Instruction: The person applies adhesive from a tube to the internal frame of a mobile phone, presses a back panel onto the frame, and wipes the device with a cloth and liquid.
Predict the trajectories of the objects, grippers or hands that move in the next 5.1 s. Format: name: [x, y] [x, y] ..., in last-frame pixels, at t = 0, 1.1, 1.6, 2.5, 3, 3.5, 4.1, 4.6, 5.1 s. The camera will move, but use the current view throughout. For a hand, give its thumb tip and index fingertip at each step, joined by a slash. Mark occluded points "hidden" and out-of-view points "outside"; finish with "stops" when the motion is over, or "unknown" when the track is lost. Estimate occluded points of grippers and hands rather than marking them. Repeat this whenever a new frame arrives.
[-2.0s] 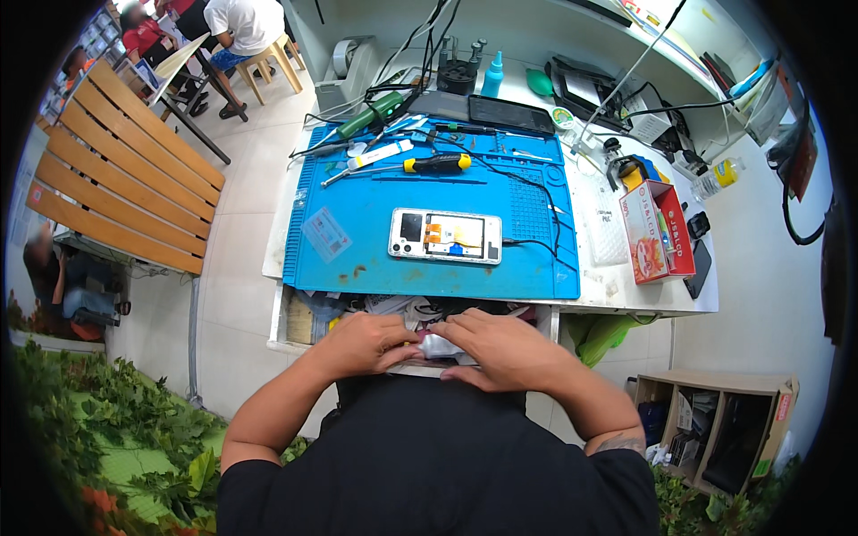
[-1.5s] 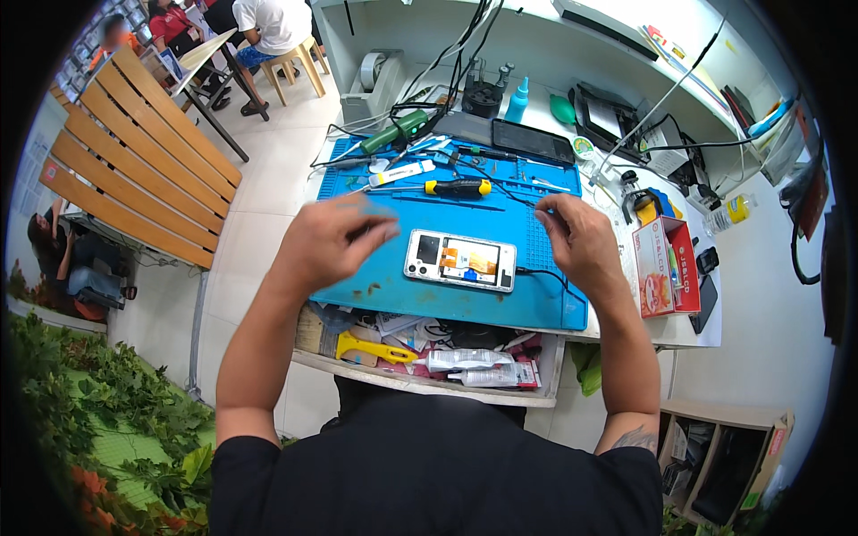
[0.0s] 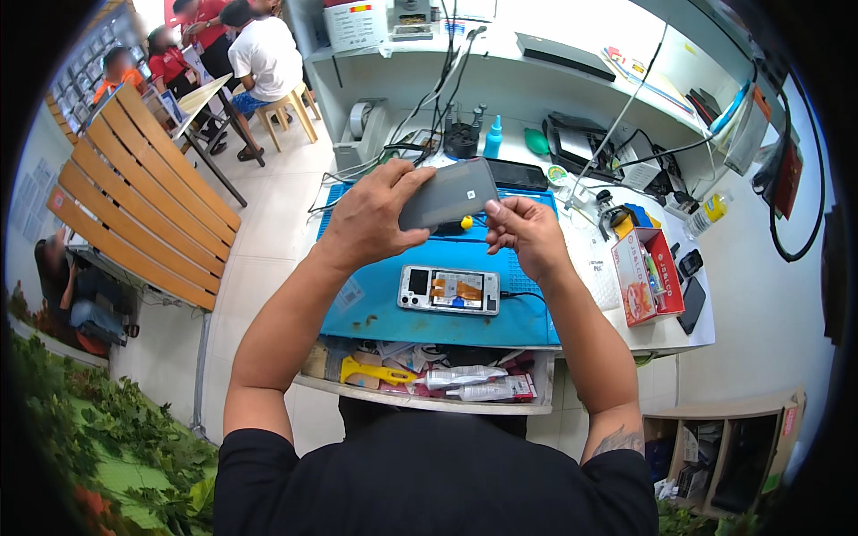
white phone back panel: [448, 194] [426, 227] [457, 286] [453, 289] stops
left hand: [416, 225]/[430, 171] [405, 260]/[417, 220] [442, 314]/[456, 283] [438, 317]/[453, 286] [437, 316]/[452, 284] [403, 311]/[413, 266] [404, 311]/[412, 267] [403, 310]/[412, 270] [407, 336]/[418, 302]
right hand: [491, 201]/[486, 214] [467, 203]/[466, 207] [523, 303]/[505, 266] [516, 304]/[497, 274] [491, 317]/[496, 276] [487, 312]/[500, 280] [481, 314]/[494, 277] [476, 315]/[430, 308] [475, 318]/[433, 308]

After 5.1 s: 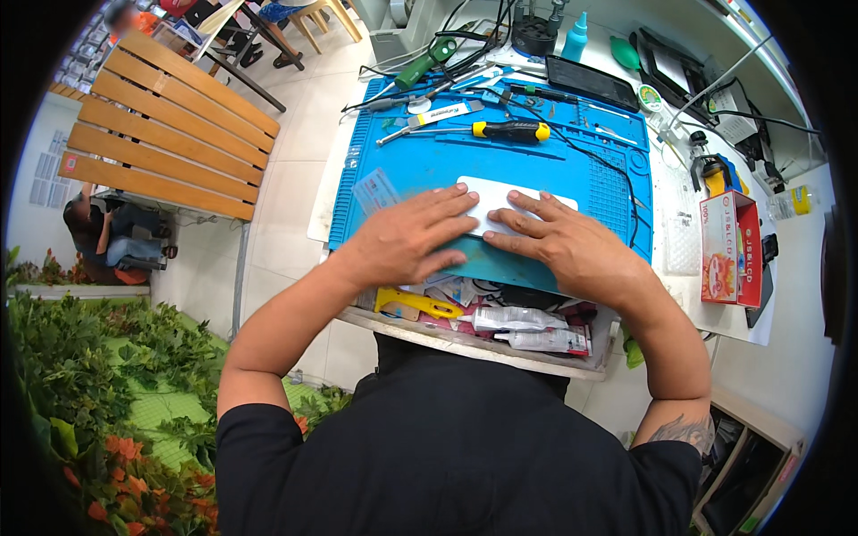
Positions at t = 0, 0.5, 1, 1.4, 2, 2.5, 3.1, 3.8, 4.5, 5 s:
left hand: [457, 263]/[474, 223] [501, 297]/[498, 190] [516, 299]/[523, 188] [499, 297]/[506, 187] [466, 283]/[462, 221] [446, 223]/[458, 199] [460, 228]/[467, 188] [484, 228]/[485, 186] [504, 236]/[507, 190] [548, 241]/[532, 195]
right hand: [542, 251]/[493, 233] [541, 266]/[506, 240] [537, 272]/[521, 243] [548, 265]/[525, 241] [553, 264]/[524, 239] [539, 256]/[513, 230] [508, 261]/[492, 230] [532, 260]/[508, 235] [560, 248]/[564, 213] [568, 248]/[573, 201]

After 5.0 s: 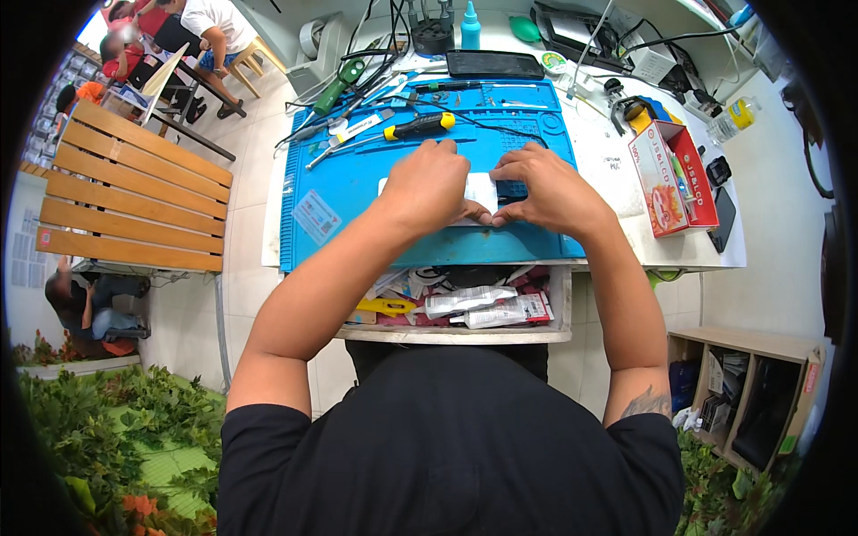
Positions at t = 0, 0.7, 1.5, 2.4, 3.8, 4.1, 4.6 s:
left hand: [480, 220]/[456, 182] [430, 184]/[426, 176] [439, 262]/[390, 175] [469, 267]/[424, 169] [414, 242]/[422, 225] [419, 246]/[429, 230] [403, 227]/[416, 177]
right hand: [502, 222]/[496, 177] [495, 181]/[495, 172] [446, 251]/[446, 195] [464, 302]/[470, 220] [450, 220]/[450, 180] stops

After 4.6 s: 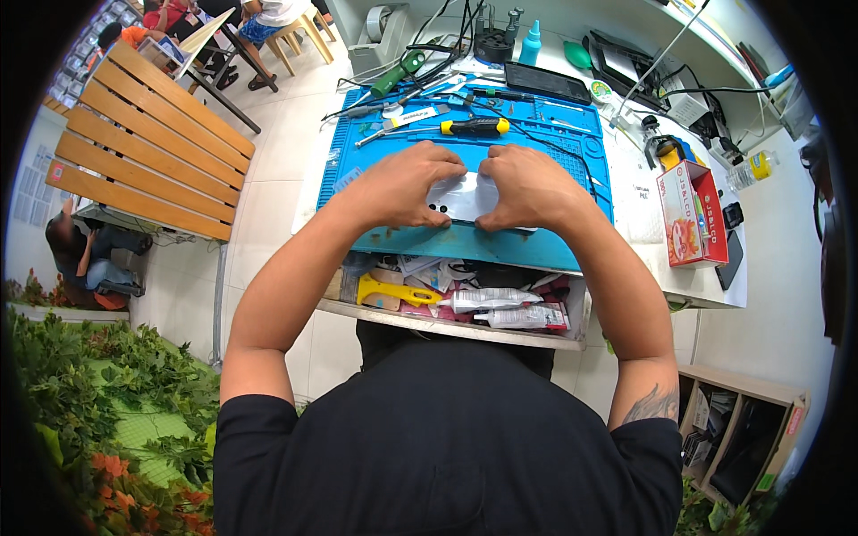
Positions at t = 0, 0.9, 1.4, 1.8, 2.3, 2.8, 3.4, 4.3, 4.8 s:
left hand: [441, 220]/[462, 174] [429, 221]/[448, 173] [447, 209]/[436, 179] [479, 208]/[492, 183] [507, 224]/[519, 186] [494, 268]/[484, 192] [490, 305]/[510, 264] [368, 264]/[369, 253] [453, 311]/[453, 302]
right hand: [487, 219]/[495, 185] [485, 219]/[490, 183] [480, 253]/[477, 211] [484, 271]/[492, 225] [508, 274]/[520, 231] [514, 275]/[525, 231] [558, 288]/[558, 264] [625, 296]/[626, 296] [545, 314]/[545, 297]

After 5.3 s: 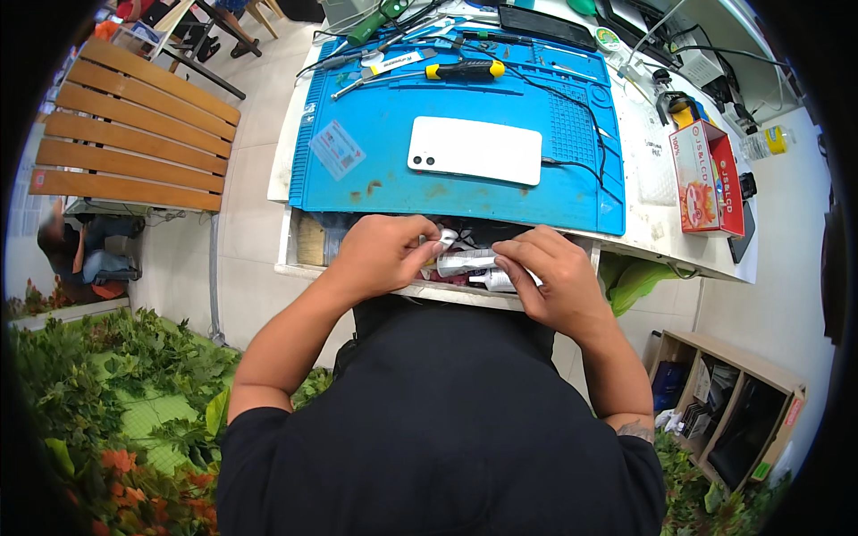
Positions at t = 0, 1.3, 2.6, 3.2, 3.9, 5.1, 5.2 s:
white cleaning cloth: [444, 239] [438, 248] [391, 169] [370, 138] [350, 136] [359, 132] [352, 136]
small blue squeeze bottle: outside outside outside [540, 25] [416, 103] [481, 103] [472, 105]
left hand: [436, 245]/[432, 237] [435, 242]/[436, 229] [370, 175]/[385, 153] [340, 144]/[362, 128] [348, 150]/[354, 124] stops
right hand: [499, 267]/[499, 248] [459, 245]/[453, 232] outside [524, 49]/[537, 26] [474, 117]/[425, 76] [532, 122]/[503, 84] [522, 127]/[496, 89]

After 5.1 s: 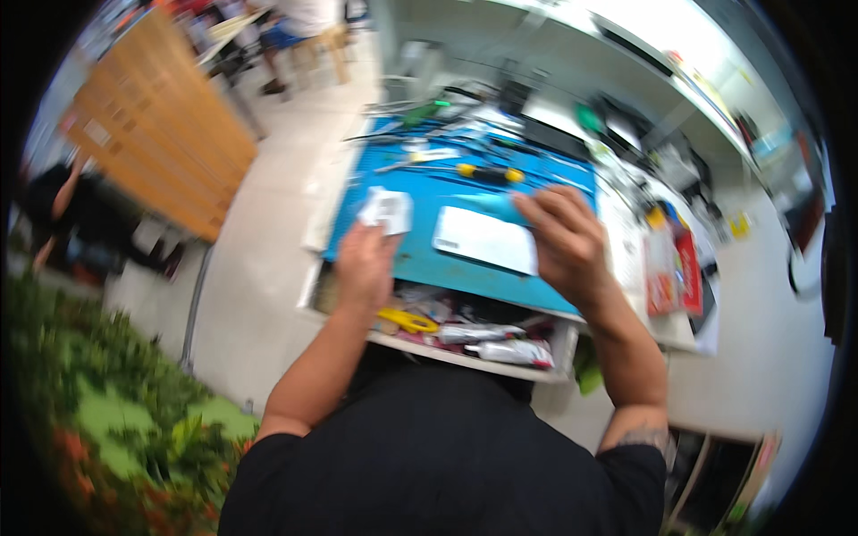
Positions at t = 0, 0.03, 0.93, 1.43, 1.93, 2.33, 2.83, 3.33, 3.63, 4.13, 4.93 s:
white cleaning cloth: [386, 210] [379, 212] [474, 257] [457, 239] [517, 249] [517, 264] [522, 270] [493, 249] [509, 249] [463, 232] [449, 228]
small blue squeeze bottle: [499, 206] [492, 207] [643, 298] stops
left hand: [377, 223]/[382, 202] [372, 224]/[375, 203] [479, 300]/[475, 223] [465, 310]/[445, 214] [502, 331]/[512, 225] [501, 349]/[514, 241] [508, 351]/[518, 245] [488, 331]/[473, 232] [506, 331]/[497, 232] [484, 314]/[464, 219] [478, 300]/[459, 211]
right hand: [531, 223]/[516, 193] [523, 226]/[510, 196] [624, 294]/[649, 293] [520, 298]/[529, 269] [526, 310]/[527, 277] [555, 311]/[557, 290] [546, 271]/[547, 248] [521, 273]/[522, 247] [520, 270]/[521, 245] [534, 282]/[545, 233] [515, 285]/[525, 232]

